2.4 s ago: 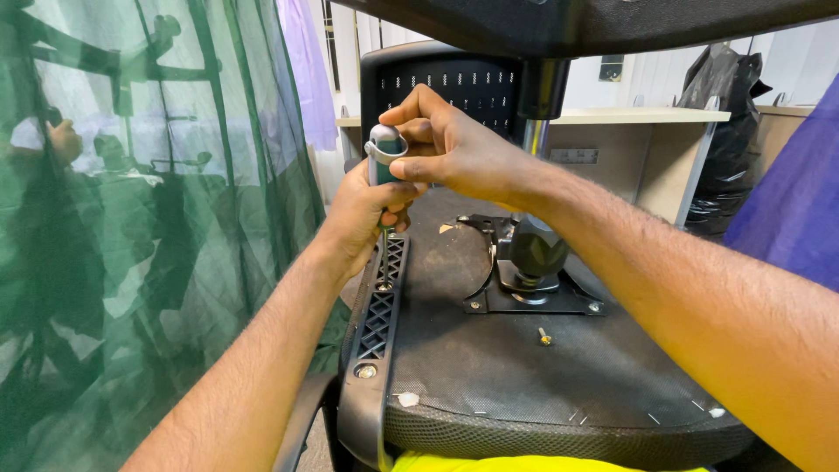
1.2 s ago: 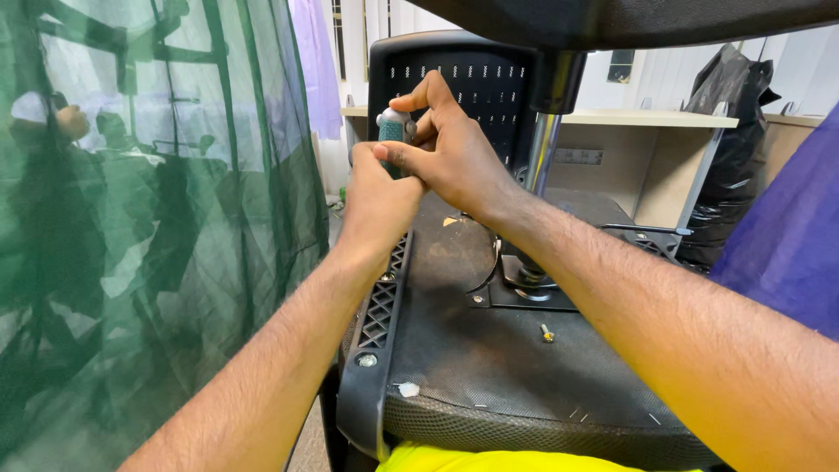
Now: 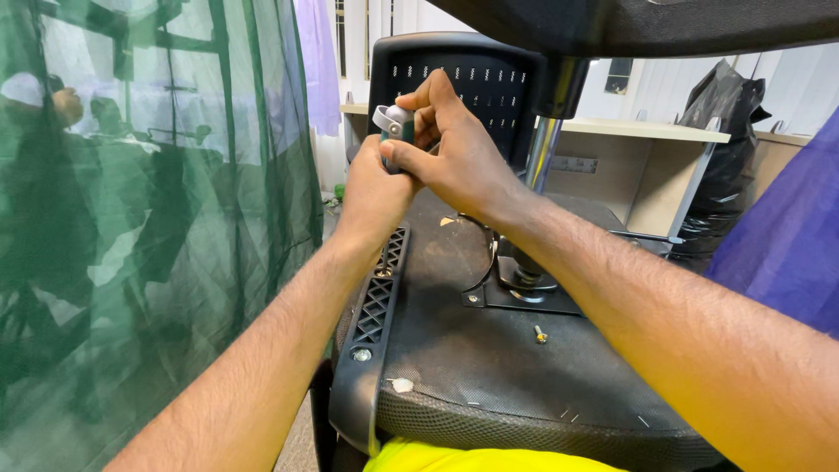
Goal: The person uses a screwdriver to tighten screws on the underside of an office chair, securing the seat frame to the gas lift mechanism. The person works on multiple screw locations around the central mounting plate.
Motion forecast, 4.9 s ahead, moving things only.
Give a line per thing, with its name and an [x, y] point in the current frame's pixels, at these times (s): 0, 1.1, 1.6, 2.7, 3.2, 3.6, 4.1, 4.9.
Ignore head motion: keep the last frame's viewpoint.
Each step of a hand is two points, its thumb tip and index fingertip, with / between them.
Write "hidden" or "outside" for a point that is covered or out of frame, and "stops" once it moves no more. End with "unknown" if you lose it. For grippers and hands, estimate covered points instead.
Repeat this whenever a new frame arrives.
teal-handled screwdriver: [395, 160] [391, 183] [404, 148] [391, 176] [392, 141] [397, 164] stops
left hand: [426, 166]/[412, 151] [424, 177]/[421, 159] [434, 169]/[419, 145] [418, 170]/[414, 152] [426, 157]/[400, 129] [429, 164]/[401, 136] stops
right hand: [383, 150]/[405, 110] [397, 153]/[396, 117] [395, 154]/[417, 120] [397, 151]/[399, 116] [384, 153]/[400, 116] [400, 150]/[404, 113] [398, 150]/[403, 110] [396, 158]/[396, 112]

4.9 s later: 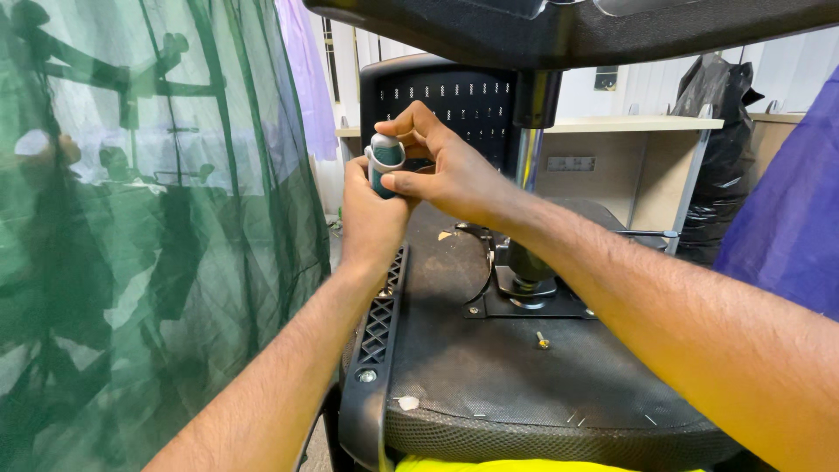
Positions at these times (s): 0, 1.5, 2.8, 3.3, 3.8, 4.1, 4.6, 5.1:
teal-handled screwdriver: [385, 187] [387, 189] [393, 208] [451, 190] [755, 231] [757, 294] [713, 319] [759, 299]
black office chair seat with gas lift and base: [527, 309] [527, 309] [527, 309] [527, 309] [527, 309] [534, 307] [526, 322] [536, 267]
left hand: [419, 179]/[392, 162] [417, 194]/[392, 170] [413, 229]/[407, 216] [395, 273]/[387, 275] [536, 274]/[488, 232] [597, 239]/[524, 213] [551, 208]/[551, 228] [519, 135]/[534, 161]
right hand: [383, 183]/[380, 139] [366, 182]/[380, 134] [379, 185]/[384, 140] [441, 160]/[459, 106] [761, 153]/[722, 165] [727, 257]/[708, 266] [682, 265]/[669, 276] [716, 243]/[699, 245]

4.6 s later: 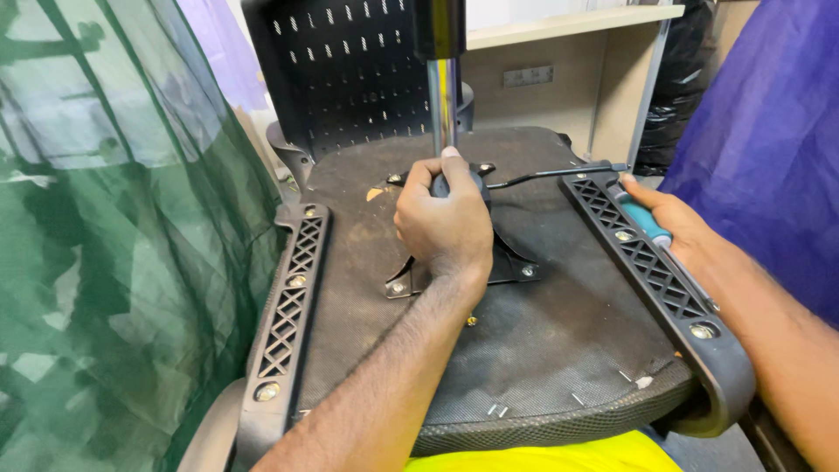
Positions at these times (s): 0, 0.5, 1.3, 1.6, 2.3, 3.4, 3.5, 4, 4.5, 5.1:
teal-handled screwdriver: [657, 236] [691, 217] hidden hidden hidden [446, 52] [421, 66] [384, 149] [402, 153] [517, 137]
black office chair seat with gas lift and base: [465, 269] [458, 213] [366, 226] [364, 231] hidden [439, 193] [441, 193] [448, 249] [451, 252] [429, 270]
left hand: [450, 148]/[457, 171] [401, 59]/[429, 91] [268, 60]/[315, 110] [274, 66]/[320, 117] [193, 126]/[236, 127] [238, 188]/[242, 190] [256, 188]/[264, 194] [307, 200]/[317, 212] [331, 172]/[328, 188] [416, 167]/[407, 170]
right hand: [626, 183]/[614, 196] [648, 159]/[631, 164] [590, 157]/[591, 141] [547, 50]/[544, 53] unknown

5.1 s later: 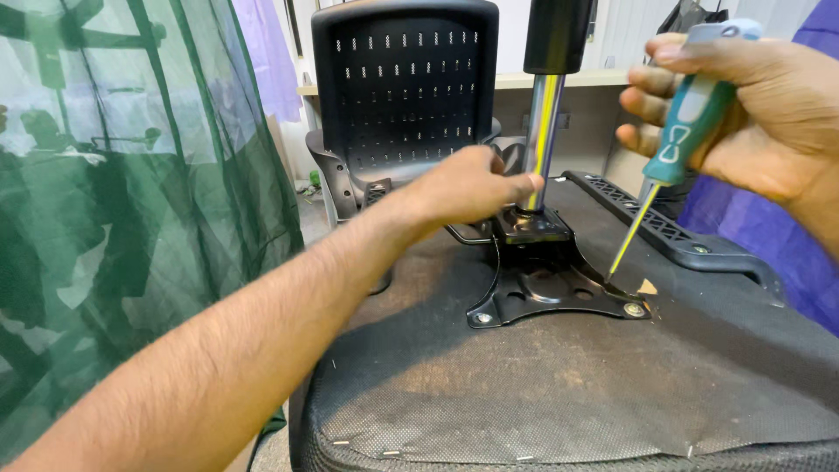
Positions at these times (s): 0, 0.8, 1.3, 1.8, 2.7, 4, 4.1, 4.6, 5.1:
teal-handled screwdriver: [670, 160] [693, 194] [684, 199] [688, 197] [672, 195] [662, 206] [664, 206] [680, 202] [676, 205]
left hand: [527, 183]/[503, 186] [659, 253]/[647, 250] [659, 277]/[654, 286] [660, 283]/[650, 284] [627, 292]/[617, 285] [654, 179]/[673, 164] [653, 181]/[676, 169] [708, 191]/[666, 139] [676, 175]/[678, 158]
right hand: [664, 57]/[650, 55] [672, 88]/[688, 85] [673, 90]/[692, 82] [679, 95]/[701, 75] [695, 136]/[675, 85] [695, 148]/[677, 95] [698, 153]/[677, 97] [681, 152]/[723, 91] [713, 147]/[705, 94]

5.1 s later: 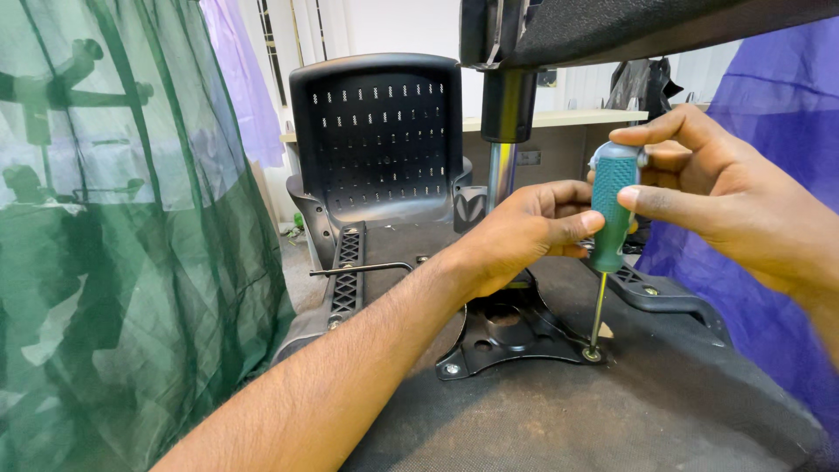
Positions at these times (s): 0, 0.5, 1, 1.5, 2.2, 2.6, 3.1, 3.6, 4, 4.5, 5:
teal-handled screwdriver: [608, 245] [611, 247] [609, 243] [604, 245] [613, 248] [618, 248] [627, 241] [616, 243] [624, 248] stops
left hand: [603, 219]/[610, 200] [636, 235]/[604, 189] [613, 220]/[598, 187] [630, 237]/[595, 192] [629, 240]/[590, 187] [621, 232]/[613, 197] [647, 248]/[600, 192] [611, 229]/[604, 201] [619, 230]/[603, 197] [643, 241]/[628, 209] [648, 248]/[613, 174]
right hand: [629, 194]/[618, 148] [605, 203]/[635, 148] [627, 203]/[620, 149] [594, 198]/[612, 151] [604, 209]/[629, 150] [622, 204]/[624, 152] [618, 203]/[649, 143] [646, 206]/[624, 144] [639, 213]/[640, 145] [653, 208]/[650, 152] [625, 211]/[649, 152]

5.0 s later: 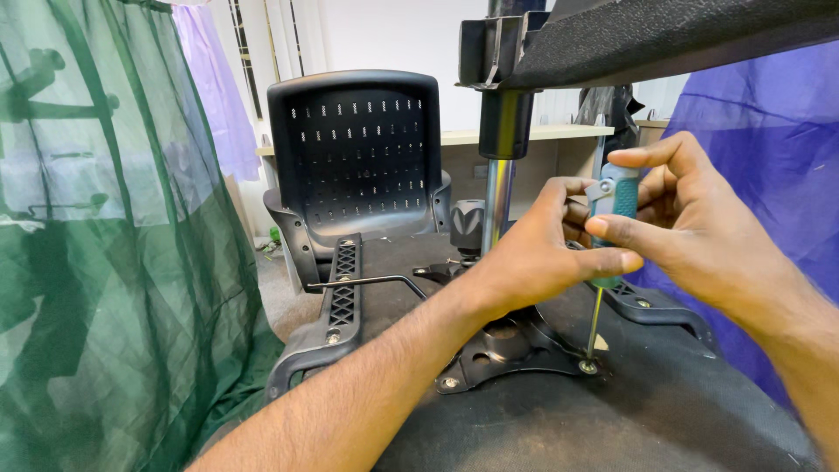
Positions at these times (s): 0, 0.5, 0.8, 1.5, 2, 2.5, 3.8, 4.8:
teal-handled screwdriver: [607, 262] [599, 259] [604, 258] [588, 258] [594, 257] [599, 256] [616, 265] [609, 274]
left hand: [625, 260]/[591, 189] [602, 244]/[591, 182] [619, 260]/[583, 181] [586, 244]/[570, 184] [618, 260]/[573, 189] [596, 250]/[589, 192] [604, 293]/[575, 301] [616, 319]/[573, 308]
right hand: [603, 224]/[624, 168] [617, 222]/[604, 164] [606, 222]/[620, 162] [613, 222]/[594, 159] [581, 227]/[607, 164] [625, 211]/[608, 157] [624, 223]/[640, 168] [609, 240]/[633, 181]

